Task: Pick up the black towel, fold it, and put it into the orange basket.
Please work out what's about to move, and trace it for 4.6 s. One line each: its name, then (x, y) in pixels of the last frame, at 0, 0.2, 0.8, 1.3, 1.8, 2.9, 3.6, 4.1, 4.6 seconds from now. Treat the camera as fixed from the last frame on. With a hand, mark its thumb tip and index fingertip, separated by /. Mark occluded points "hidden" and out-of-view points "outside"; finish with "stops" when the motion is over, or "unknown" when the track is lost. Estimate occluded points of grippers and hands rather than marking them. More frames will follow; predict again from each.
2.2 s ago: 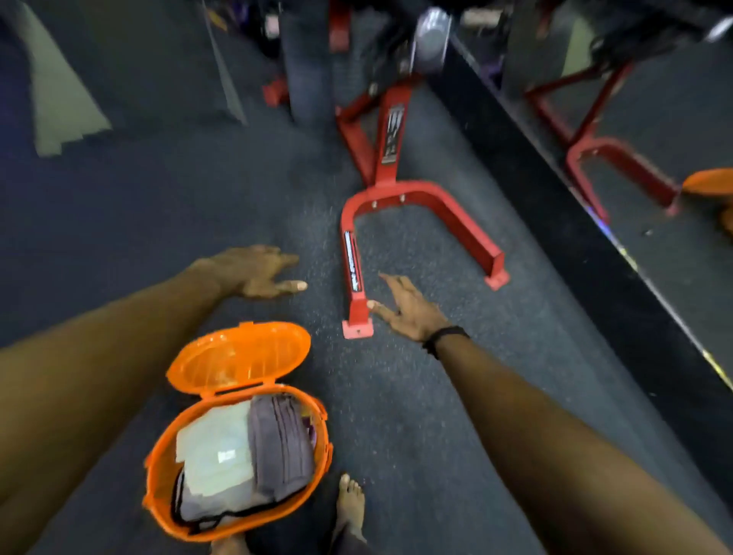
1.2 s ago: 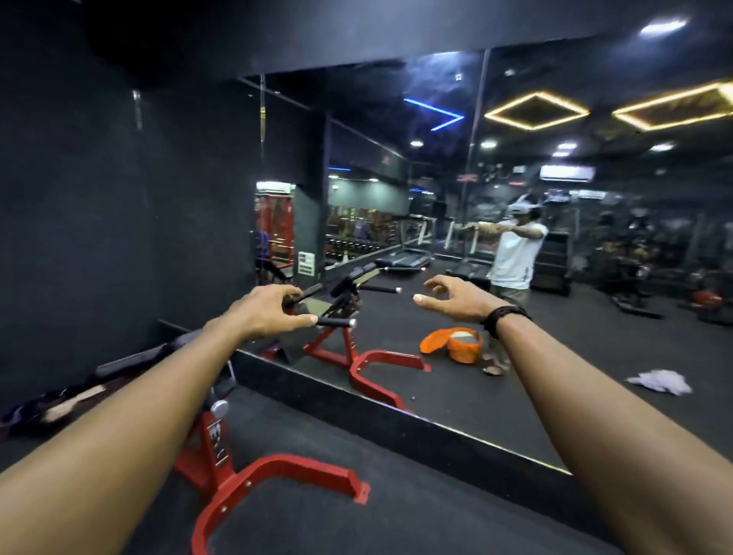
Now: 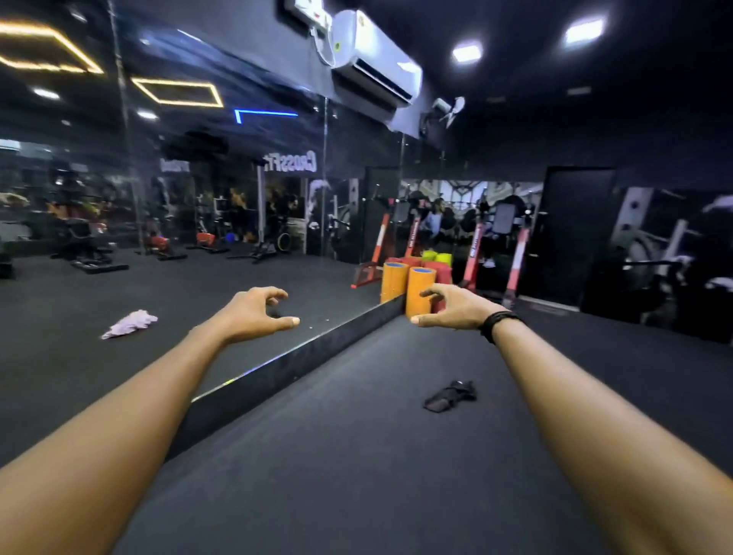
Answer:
black towel: (450, 396) (450, 396) (450, 396) (450, 396) (450, 396) (450, 396) (450, 396) (454, 397) (455, 336)
left hand: (300, 322)/(289, 297) (370, 322)/(359, 300) (412, 280)/(409, 269) (438, 268)/(434, 260) (459, 261)/(454, 256) (464, 285)/(459, 285) (454, 352)/(451, 353) (449, 378)/(447, 380) (449, 328)/(444, 328)
right hand: (411, 322)/(420, 297) (471, 321)/(479, 301) (476, 285)/(486, 276) (486, 270)/(496, 266) (494, 261)/(500, 258) (481, 292)/(485, 292) (466, 365)/(468, 368) (462, 390)/(466, 389) (459, 328)/(459, 328)

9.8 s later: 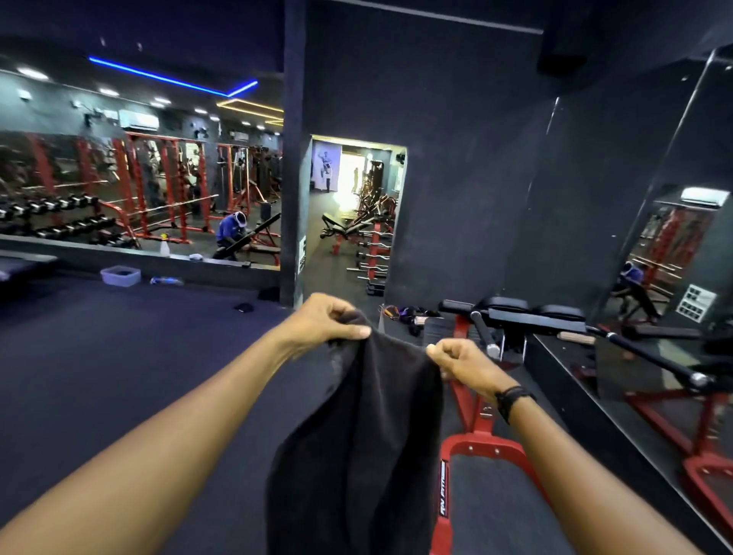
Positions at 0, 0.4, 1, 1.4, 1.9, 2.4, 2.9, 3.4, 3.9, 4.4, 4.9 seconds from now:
black towel: (361, 446) (350, 419) (366, 406) (391, 385) (395, 393) (387, 401) (380, 387) (376, 404) (377, 416) (377, 415) (362, 375)
left hand: (367, 339)/(363, 334) (380, 331)/(375, 311) (370, 319)/(371, 321) (325, 356)/(324, 362) (375, 337)/(382, 333) (386, 308)/(378, 327) (329, 344)/(320, 353) (376, 329)/(371, 334) (405, 359)/(384, 349) (374, 337)/(377, 338) (300, 296)/(317, 291)
right hand: (424, 353)/(441, 364) (377, 334)/(381, 330) (375, 328)/(383, 325) (436, 279)/(437, 285) (407, 288)/(399, 292) (388, 334)/(393, 317) (417, 298)/(423, 302) (383, 335)/(382, 333) (390, 345)/(388, 341) (384, 332)/(398, 353) (418, 320)/(431, 327)

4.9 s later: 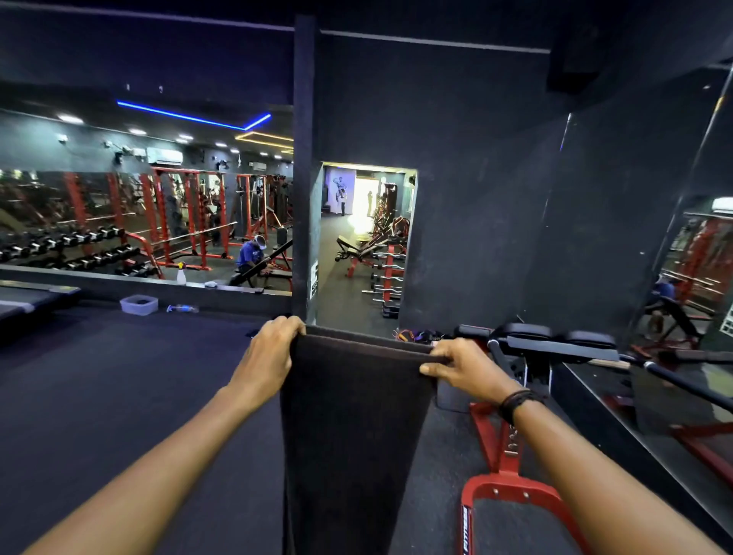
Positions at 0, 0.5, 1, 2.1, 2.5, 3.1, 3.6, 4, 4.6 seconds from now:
black towel: (353, 435) (369, 441) (383, 441) (372, 463) (386, 448) (392, 456) (395, 456) (388, 390) (371, 446)
left hand: (284, 341)/(302, 334) (304, 333)/(302, 345) (343, 365)/(342, 383) (335, 353)/(333, 346) (338, 357)/(324, 321) (341, 388)/(343, 357) (343, 358)/(330, 365) (354, 315)/(348, 309) (309, 377)/(303, 379)
right hand: (419, 365)/(435, 374) (432, 358)/(439, 349) (433, 371)/(427, 378) (435, 384)/(428, 378) (438, 364)/(435, 357) (449, 373)/(451, 348) (458, 359)/(463, 357) (467, 329)/(464, 324) (422, 401)/(434, 379)

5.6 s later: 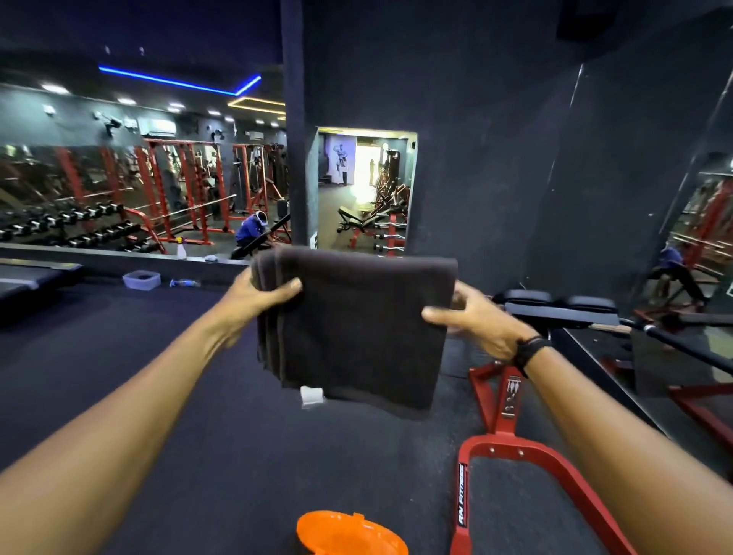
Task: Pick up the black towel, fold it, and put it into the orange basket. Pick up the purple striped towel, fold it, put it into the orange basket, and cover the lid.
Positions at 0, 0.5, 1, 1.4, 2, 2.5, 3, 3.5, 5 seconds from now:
black towel: (355, 328) (369, 361) (363, 357) (370, 359) (398, 425) (366, 535) outside outside hidden
left hand: (313, 313)/(305, 291) (325, 376)/(323, 347) (294, 344)/(301, 341) (274, 354)/(288, 328) (299, 425)/(309, 423) (280, 477)/(288, 480) outside outside (363, 309)/(353, 285)
right hand: (417, 332)/(415, 314) (422, 356)/(410, 329) (426, 314)/(405, 336) (415, 323)/(416, 312) (400, 396)/(417, 385) (370, 517)/(385, 502) outside outside (419, 310)/(439, 297)

